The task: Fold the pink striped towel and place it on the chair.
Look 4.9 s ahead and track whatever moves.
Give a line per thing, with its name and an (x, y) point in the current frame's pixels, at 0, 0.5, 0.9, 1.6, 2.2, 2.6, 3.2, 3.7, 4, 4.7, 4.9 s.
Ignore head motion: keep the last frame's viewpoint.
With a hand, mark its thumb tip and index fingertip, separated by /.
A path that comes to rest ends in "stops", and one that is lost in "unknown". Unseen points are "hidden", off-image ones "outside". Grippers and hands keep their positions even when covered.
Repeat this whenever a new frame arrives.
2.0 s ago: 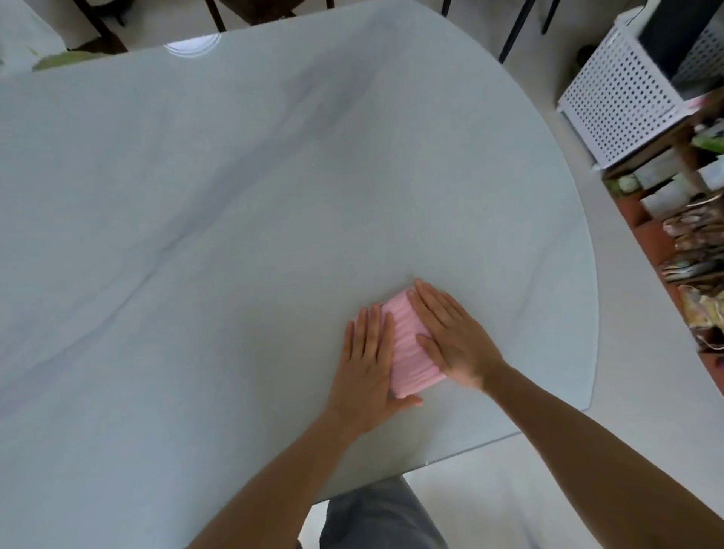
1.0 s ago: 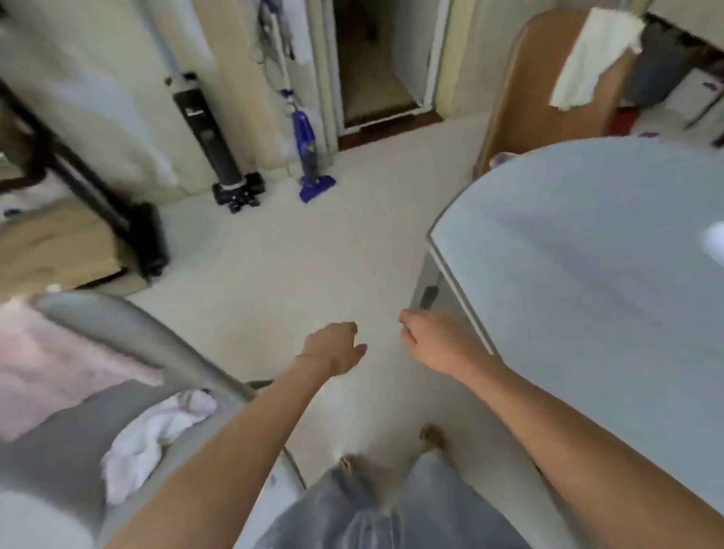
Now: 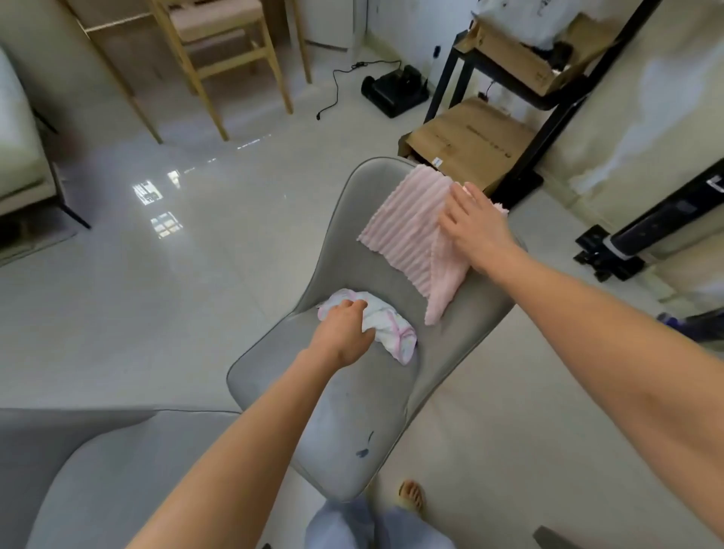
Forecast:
pink striped towel: (421, 232) (453, 299) (381, 405) (347, 411) (286, 506) (233, 428) (244, 420) (235, 430) (235, 434) (283, 418) (281, 414)
left hand: (372, 328)/(362, 304) (413, 321)/(402, 332) (389, 400)/(397, 408) (244, 510)/(219, 512) outside (20, 523)/(42, 513) (185, 527)/(186, 521) (325, 436)/(319, 418) (339, 423)/(343, 409) (381, 427)/(377, 435) (339, 438)/(338, 445)
right hand: (469, 232)/(455, 207) (419, 300)/(432, 299) (429, 390)/(460, 383) (444, 406)/(462, 420) (382, 436)/(381, 447) (288, 380)/(300, 398) (337, 427)/(330, 432) (303, 345)/(305, 330) (309, 347)/(312, 340) (381, 345)/(374, 337) (360, 347)/(356, 343)

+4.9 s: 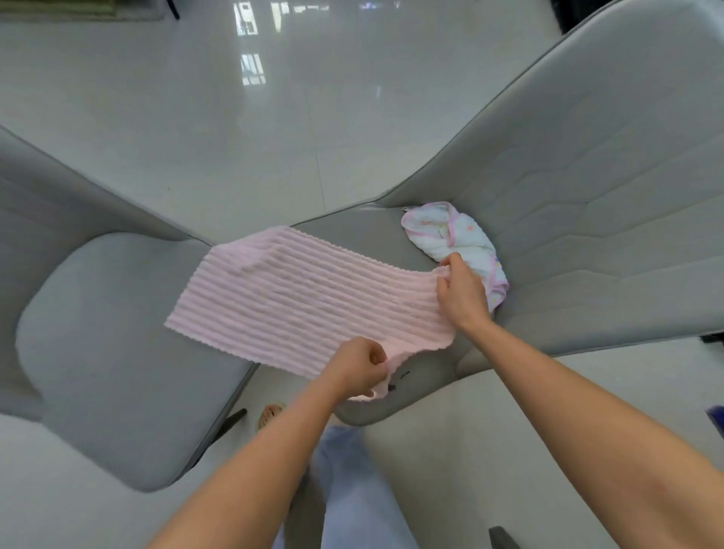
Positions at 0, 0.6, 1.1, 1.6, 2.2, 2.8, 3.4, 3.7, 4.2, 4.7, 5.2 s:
pink striped towel: (311, 306) (234, 298) (238, 298) (246, 296) (162, 275) (23, 286) outside outside (75, 466) (127, 418) (109, 333)
left hand: (381, 366)/(381, 373) (178, 321)/(178, 317) (162, 302)/(166, 307) (168, 307)/(171, 307) (75, 285)/(71, 290) outside outside outside outside (42, 456)/(39, 467) (8, 367)/(19, 355)
right hand: (447, 276)/(442, 269) (259, 214)/(247, 218) (232, 219)/(234, 223) (216, 240)/(203, 240) (215, 191)/(214, 202) (171, 154)/(154, 159) (126, 183)/(124, 195) (146, 272)/(100, 305) (134, 350)/(145, 363) (166, 347)/(188, 336) (145, 268)/(138, 268)

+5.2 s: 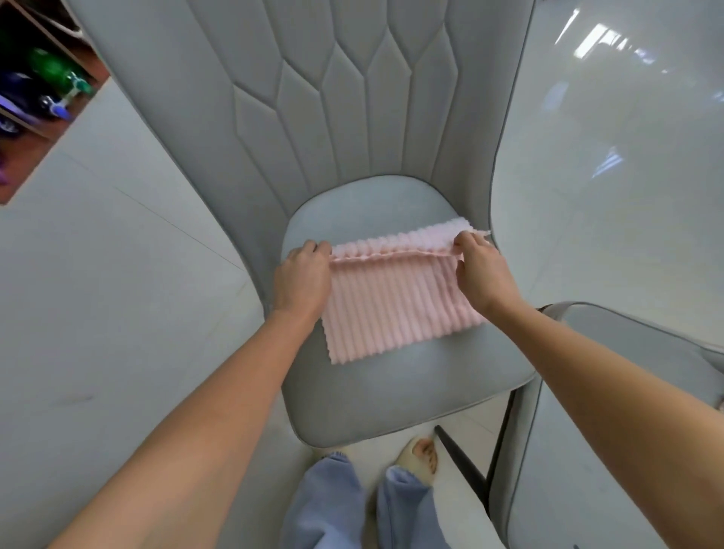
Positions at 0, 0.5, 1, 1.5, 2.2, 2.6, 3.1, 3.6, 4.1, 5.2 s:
pink striped towel: (398, 294) (403, 302) (407, 313) (407, 316) (405, 321) (401, 321) (367, 320) (412, 308) (420, 310) (404, 315)
left hand: (314, 261)/(321, 254) (342, 383)/(351, 365) (351, 374)/(350, 364) (391, 305)/(396, 281) (321, 304)/(300, 307) (344, 301)/(342, 318) (305, 303)/(308, 298) (430, 319)/(410, 274) (387, 281)/(384, 256) (372, 277)/(374, 290)
right hand: (472, 262)/(461, 255) (480, 322)/(481, 321) (477, 349)/(482, 350) (435, 301)/(422, 275) (417, 304)/(421, 272) (409, 310)/(409, 280) (372, 316)/(371, 282) (446, 286)/(432, 292) (455, 281)/(450, 289) (420, 306)/(416, 312)

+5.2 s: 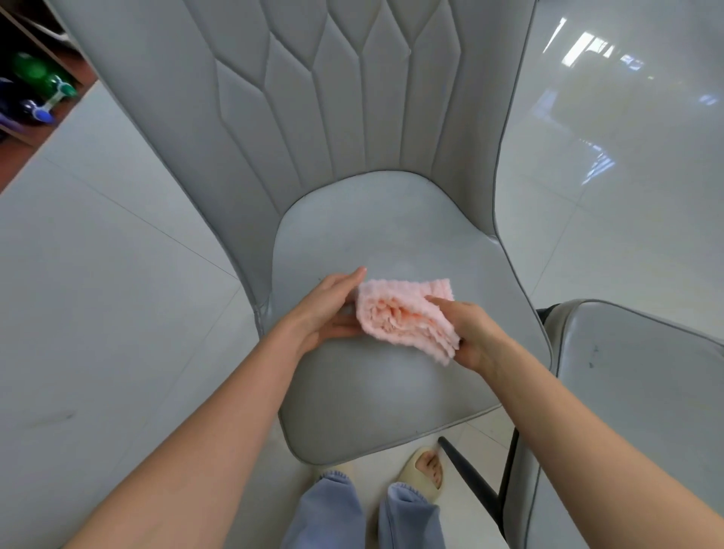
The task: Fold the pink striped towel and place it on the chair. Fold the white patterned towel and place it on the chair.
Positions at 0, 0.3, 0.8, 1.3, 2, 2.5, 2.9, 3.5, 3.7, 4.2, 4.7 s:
pink striped towel: (405, 315) (421, 301) (417, 279) (355, 325) (360, 338) (352, 325) stops
left hand: (370, 273)/(372, 287) (393, 299)/(392, 257) (358, 276)/(367, 281) (339, 311)/(325, 278) (356, 321)/(351, 308) outside outside outside outside unknown
right hand: (422, 304)/(418, 311) (436, 292)/(432, 299) (439, 277)/(447, 268) (367, 313)/(372, 278) (549, 388)/(548, 402) outside outside outside outside unknown

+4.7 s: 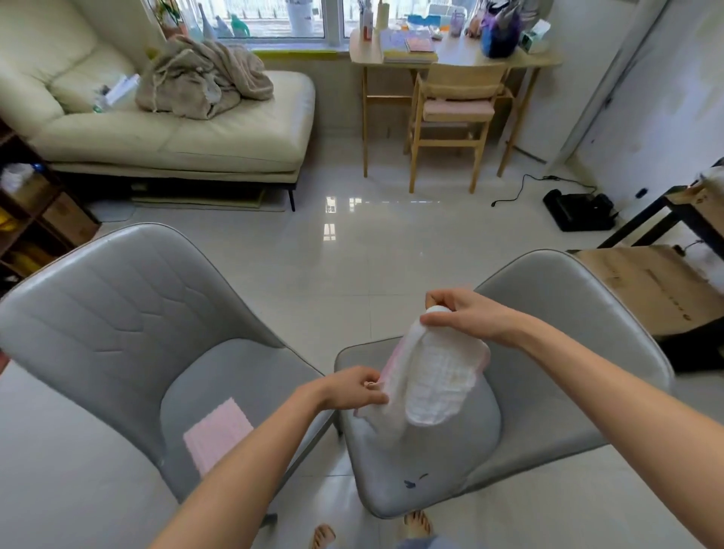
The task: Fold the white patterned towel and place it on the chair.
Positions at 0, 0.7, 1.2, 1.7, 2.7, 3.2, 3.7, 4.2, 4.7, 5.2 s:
white patterned towel with pink trim: (428, 376) (372, 393) (380, 379) (374, 376) (377, 401) (342, 390) (333, 362) (344, 355) (403, 445) (404, 410)
left hand: (386, 398)/(374, 402) (289, 373)/(300, 381) (305, 379)/(311, 366) (342, 380)/(344, 364) (365, 358)/(365, 341) (323, 335)/(333, 335) (262, 343)/(272, 341) (278, 322)/(282, 316) (356, 443)/(352, 448) (358, 403)/(367, 401)
right hand: (420, 316)/(440, 319) (449, 335)/(459, 335) (452, 363)/(452, 365) (408, 368)/(409, 347) (370, 360)/(386, 365) (367, 379)/(386, 379) (398, 360)/(393, 363) (407, 310)/(415, 315) (463, 398)/(455, 399) (432, 378)/(432, 381)

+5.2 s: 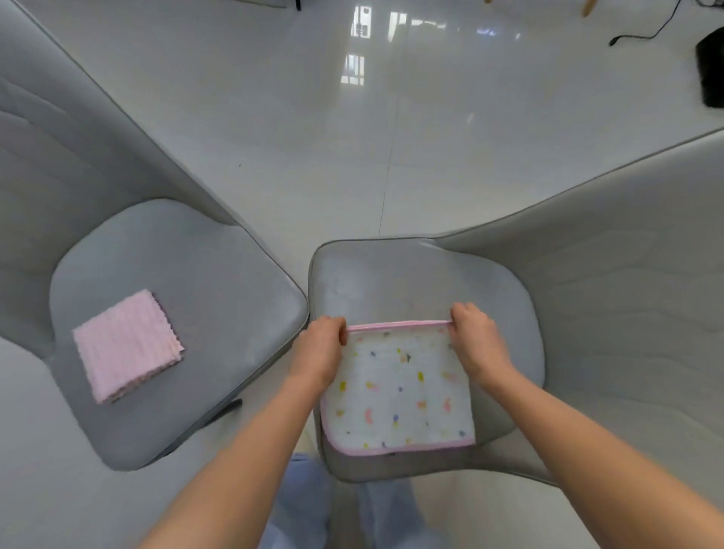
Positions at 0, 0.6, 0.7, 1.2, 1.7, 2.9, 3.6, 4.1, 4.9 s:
white patterned towel with pink trim: (398, 387) (387, 330) (385, 331) (386, 325) (390, 331) (401, 330) (361, 433) (412, 388) (418, 359)
left hand: (330, 342)/(344, 340) (366, 300)/(362, 274) (365, 306)/(360, 278) (366, 352)/(358, 319) (313, 334)/(304, 319) (323, 326)/(328, 326) (345, 424)/(335, 420) (355, 311)/(361, 316) (353, 386)/(357, 382)
right hand: (457, 323)/(457, 327) (392, 298)/(391, 270) (387, 305)/(388, 277) (384, 349)/(392, 320) (427, 368)/(437, 339) (387, 366)/(381, 366) (424, 492)/(429, 478) (474, 342)/(466, 343) (484, 396)/(470, 376)

